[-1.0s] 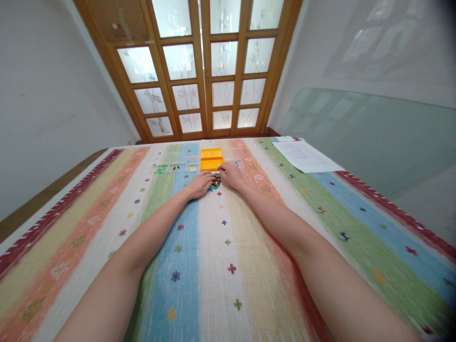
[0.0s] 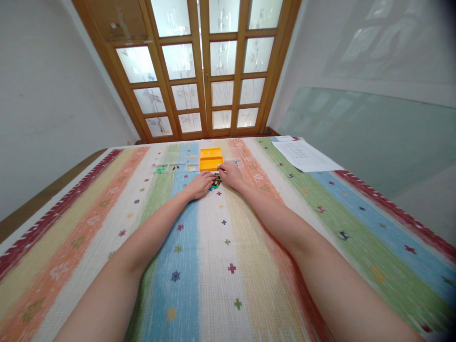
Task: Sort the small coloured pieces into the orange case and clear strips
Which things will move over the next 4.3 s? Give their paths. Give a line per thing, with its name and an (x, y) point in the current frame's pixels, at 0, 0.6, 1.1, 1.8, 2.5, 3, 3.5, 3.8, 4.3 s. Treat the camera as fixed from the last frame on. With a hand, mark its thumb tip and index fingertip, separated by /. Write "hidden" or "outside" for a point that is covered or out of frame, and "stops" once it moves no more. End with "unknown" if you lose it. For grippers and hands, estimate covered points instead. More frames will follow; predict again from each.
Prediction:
left hand: (214, 182)/(219, 180) (207, 175)/(212, 171) (182, 164)/(188, 162) (170, 165)/(173, 161) (175, 165)/(179, 162) (180, 166)/(184, 164) (182, 168)/(186, 165) (184, 169)/(188, 167) (188, 171)/(192, 170)
right hand: (221, 170)/(217, 171) (220, 170)/(217, 172) (219, 171)/(216, 173) (219, 172)/(216, 174) (211, 177)/(210, 177) (210, 174)/(209, 172) (194, 165)/(193, 161) (202, 167)/(200, 166) (210, 181)/(207, 182)

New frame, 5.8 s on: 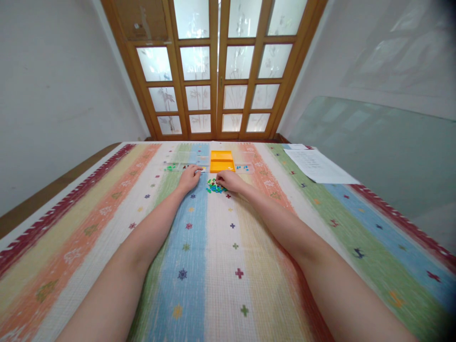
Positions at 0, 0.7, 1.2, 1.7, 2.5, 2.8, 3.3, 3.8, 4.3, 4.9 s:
left hand: (200, 172)/(204, 171) (195, 171)/(200, 171) (198, 172)/(202, 172) (206, 180)/(210, 179) (203, 179)/(206, 179) (202, 177)/(203, 178) (192, 167)/(195, 168) (172, 162)/(174, 162) (174, 165)/(173, 160) (184, 167)/(188, 163)
right hand: (219, 182)/(218, 183) (210, 166)/(208, 165) (215, 165)/(211, 165) (231, 172)/(227, 173) (228, 175)/(224, 177) (227, 176)/(223, 177) (227, 176)/(223, 177) (227, 177)/(223, 178) (213, 184)/(209, 183) (209, 183)/(206, 185)

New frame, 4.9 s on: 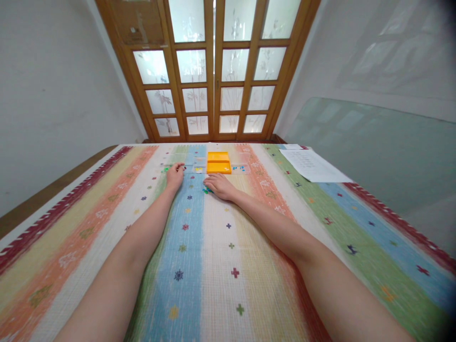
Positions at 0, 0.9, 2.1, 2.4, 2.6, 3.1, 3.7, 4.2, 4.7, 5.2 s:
pile of small coloured pieces: (209, 189) (215, 184) (217, 183) (211, 187) (212, 187) (218, 181) (215, 186) stops
left hand: (181, 169)/(184, 165) (196, 176)/(200, 176) (196, 176)/(200, 176) (196, 176)/(200, 176) (196, 176)/(200, 176) (194, 175)/(199, 175) (197, 177)/(201, 178) (204, 195)/(207, 194) (207, 193)/(209, 192) (211, 188)/(210, 190)
right hand: (205, 184)/(202, 186) (225, 165)/(221, 168) (203, 193)/(200, 193) (207, 186)/(200, 183) (211, 181)/(206, 180) (202, 193)/(197, 192) (228, 165)/(224, 166) (236, 165)/(234, 167) (234, 166)/(231, 168) (232, 167)/(230, 168)

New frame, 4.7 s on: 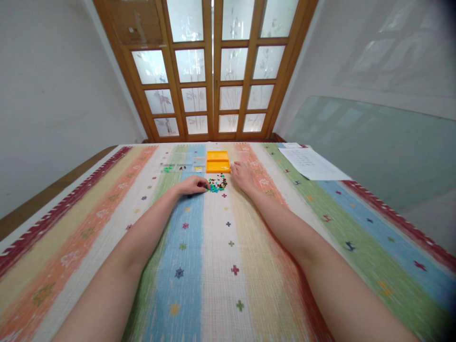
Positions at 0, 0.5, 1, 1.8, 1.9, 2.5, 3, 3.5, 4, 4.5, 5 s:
left hand: (207, 192)/(209, 191) (210, 187)/(210, 189) (206, 197)/(208, 194) (178, 166)/(177, 163) (171, 165)/(169, 162) (166, 165)/(163, 161) (175, 169)/(177, 164) (178, 169)/(181, 165) (184, 171)/(188, 169) (200, 178)/(203, 178) (203, 183)/(205, 184)
right hand: (233, 165)/(230, 167) (232, 166)/(230, 167) (220, 175)/(218, 178) (211, 188)/(209, 190) (211, 188)/(209, 190) (211, 187)/(210, 189) (218, 175)/(217, 179) (220, 176)/(218, 173) (228, 171)/(225, 170) (242, 166)/(238, 164) (241, 166)/(238, 163)

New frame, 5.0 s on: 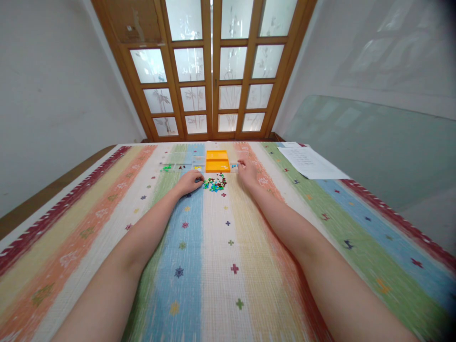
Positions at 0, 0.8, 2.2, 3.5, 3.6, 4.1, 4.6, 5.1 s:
left hand: (202, 183)/(204, 184) (202, 181)/(201, 182) (209, 185)/(214, 183) (187, 172)/(188, 166) (188, 172)/(189, 166) (191, 173)/(193, 168) (198, 176)/(202, 172) (213, 185)/(218, 183)
right hand: (240, 165)/(237, 162) (218, 183)/(214, 186) (221, 174)/(219, 170) (207, 186)/(202, 181) (204, 187)/(200, 184) (205, 184)/(200, 182) (222, 167)/(218, 164) (223, 168)/(219, 167)

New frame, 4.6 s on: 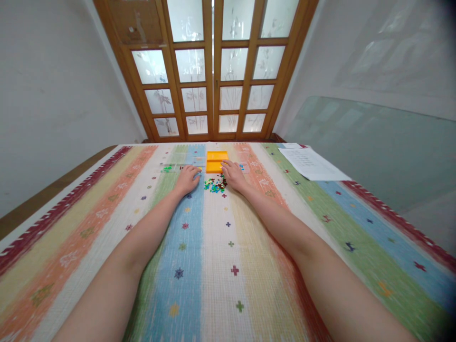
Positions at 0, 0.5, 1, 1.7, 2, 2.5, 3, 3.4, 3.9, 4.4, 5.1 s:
left hand: (199, 177)/(203, 173) (214, 186)/(219, 184) (214, 184)/(218, 183) (185, 164)/(189, 161) (181, 163)/(184, 160) (204, 177)/(208, 177) (206, 180)/(209, 180) (205, 179)/(208, 181) (205, 179)/(207, 181) (201, 176)/(203, 179) (201, 177)/(203, 179)
right hand: (223, 167)/(219, 165) (223, 168)/(220, 168) (222, 169)/(219, 169) (222, 170)/(219, 170) (222, 170)/(218, 170) (222, 170)/(219, 171) (213, 180)/(210, 181) (212, 181)/(208, 181) (212, 179)/(208, 180) (208, 183)/(204, 183) (211, 179)/(209, 183)

